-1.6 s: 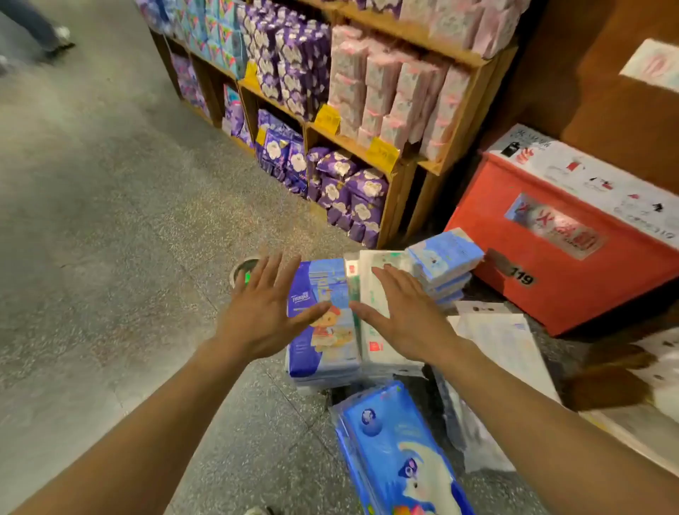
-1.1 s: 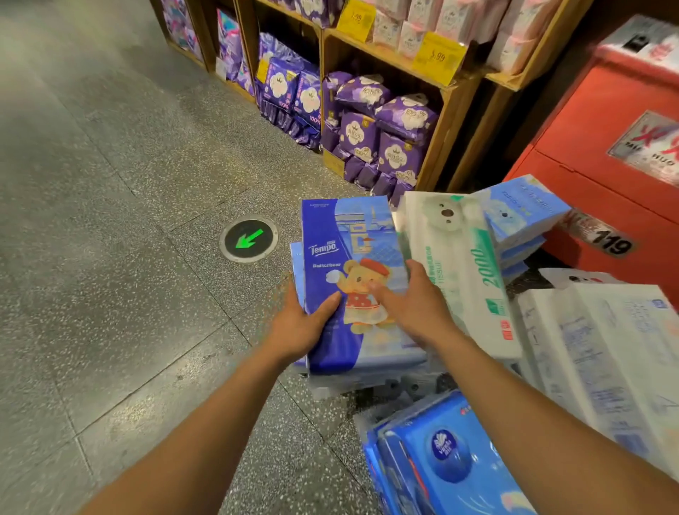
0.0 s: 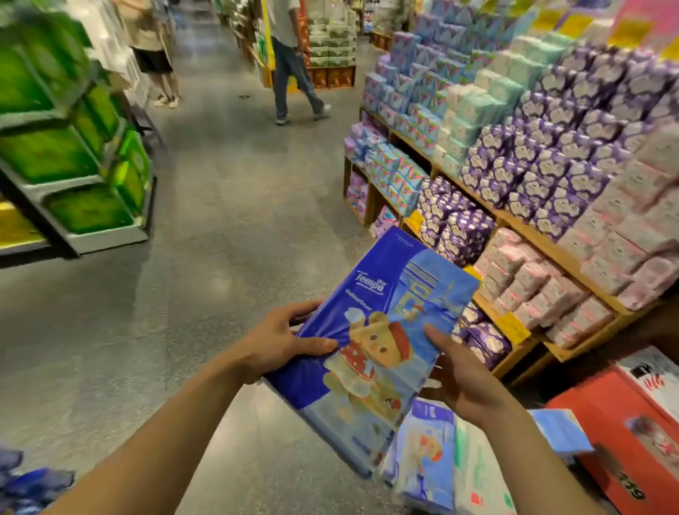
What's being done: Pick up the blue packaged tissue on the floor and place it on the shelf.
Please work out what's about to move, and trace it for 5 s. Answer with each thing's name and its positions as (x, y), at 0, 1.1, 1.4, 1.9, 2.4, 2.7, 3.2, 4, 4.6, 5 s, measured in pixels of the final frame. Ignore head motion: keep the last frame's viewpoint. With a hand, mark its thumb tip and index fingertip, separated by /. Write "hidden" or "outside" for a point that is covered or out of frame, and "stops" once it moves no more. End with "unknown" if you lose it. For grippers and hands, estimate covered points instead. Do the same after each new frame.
blue Tempo bear tissue pack: (371, 345) (12, 143) outside outside outside outside outside outside outside outside
left hand: (343, 347)/(337, 306) outside outside outside outside outside outside outside outside outside
right hand: (424, 329)/(405, 333) (78, 115)/(83, 145) outside outside outside outside outside outside outside outside

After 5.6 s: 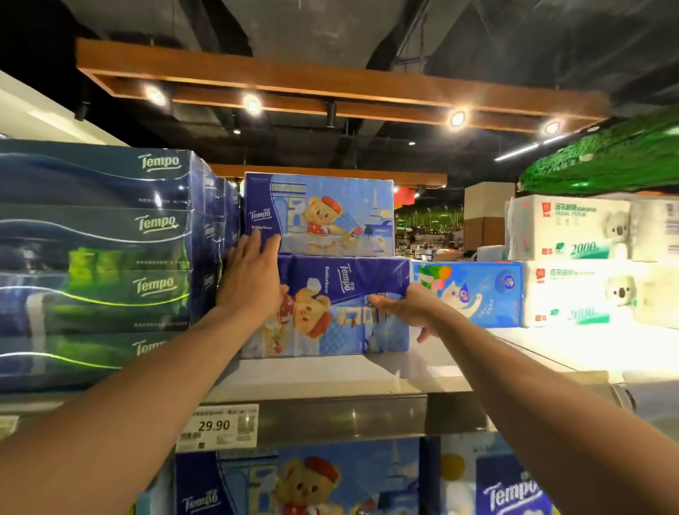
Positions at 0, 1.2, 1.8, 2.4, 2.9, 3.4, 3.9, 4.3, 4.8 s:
blue Tempo bear tissue pack: (329, 306) (360, 298) stops
left hand: (288, 283)/(273, 229) outside unknown
right hand: (369, 299)/(386, 296) outside unknown

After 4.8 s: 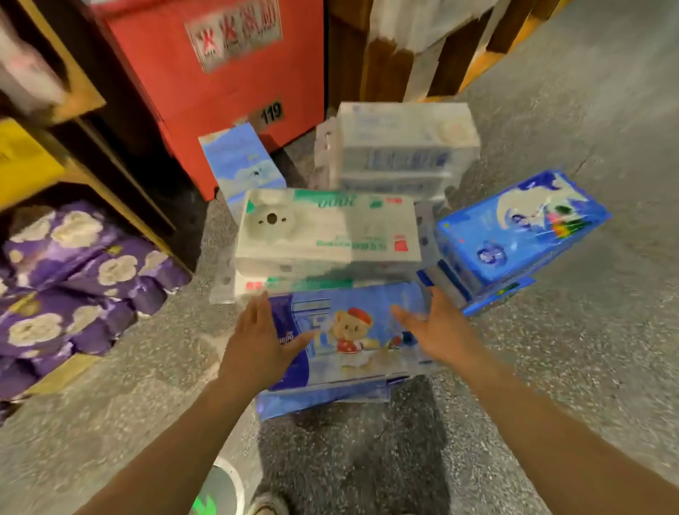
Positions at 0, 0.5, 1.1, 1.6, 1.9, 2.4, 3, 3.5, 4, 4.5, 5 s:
left hand: (310, 332)/(266, 293) (314, 324)/(282, 312) unknown
right hand: (390, 301)/(413, 288) (399, 315)/(410, 306) unknown

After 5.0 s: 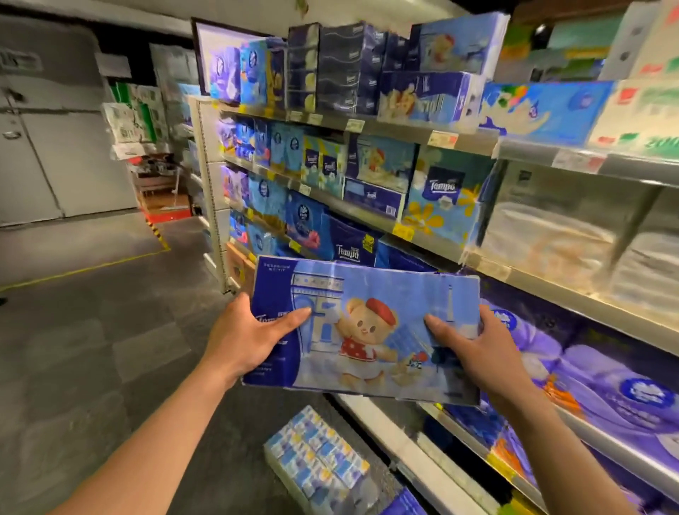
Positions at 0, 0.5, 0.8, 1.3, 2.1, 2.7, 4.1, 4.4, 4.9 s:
blue Tempo bear tissue pack: (364, 329) (317, 143) (336, 98) (379, 48) (407, 35) (411, 42) (377, 50) hidden hidden
left hand: (312, 310)/(280, 298) (305, 147)/(302, 141) (330, 101)/(326, 93) (373, 46)/(371, 38) (407, 21)/(399, 14) (416, 39)/(401, 15) (395, 209)/(453, 187) (452, 308)/(590, 292) unknown
right hand: (426, 318)/(441, 308) (383, 168)/(395, 168) (397, 114)/(410, 116) (433, 37)/(443, 41) (453, 23)/(470, 20) (449, 33)/(477, 37) (422, 212)/(504, 218) (515, 357)/outside unknown

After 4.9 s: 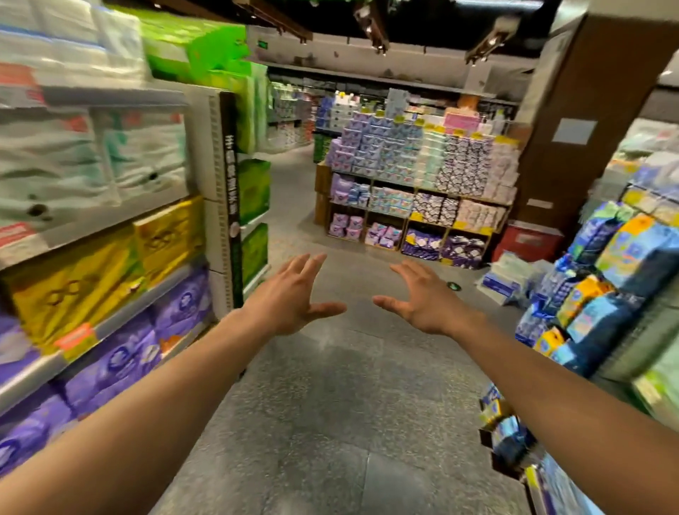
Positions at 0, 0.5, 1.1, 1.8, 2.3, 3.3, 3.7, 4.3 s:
left hand: (347, 307)/(324, 248) (387, 244)/(384, 220) (459, 227)/(459, 217) (477, 200)/(481, 196) (500, 202)/(502, 199) (512, 235)/(511, 237) (498, 270)/(498, 267) (497, 271)/(493, 274)
right hand: (373, 298)/(391, 262) (417, 250)/(437, 243) (476, 221)/(492, 226) (486, 202)/(497, 209) (509, 204)/(515, 208) (519, 241)/(524, 248) (510, 272)/(516, 279) (512, 279)/(514, 281)

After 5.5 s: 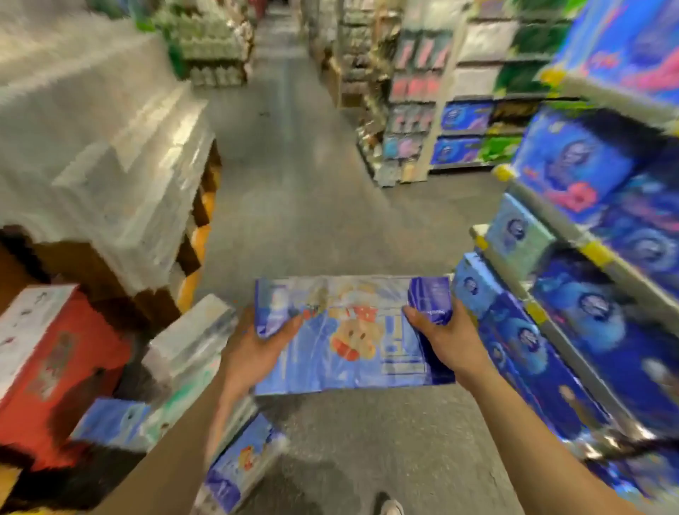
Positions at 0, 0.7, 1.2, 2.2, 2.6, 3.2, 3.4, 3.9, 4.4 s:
blue Tempo bear tissue pack: (355, 333) outside outside hidden hidden hidden hidden hidden hidden
left hand: (303, 313)/(292, 303) outside outside unknown
right hand: (405, 308)/(422, 306) outside unknown

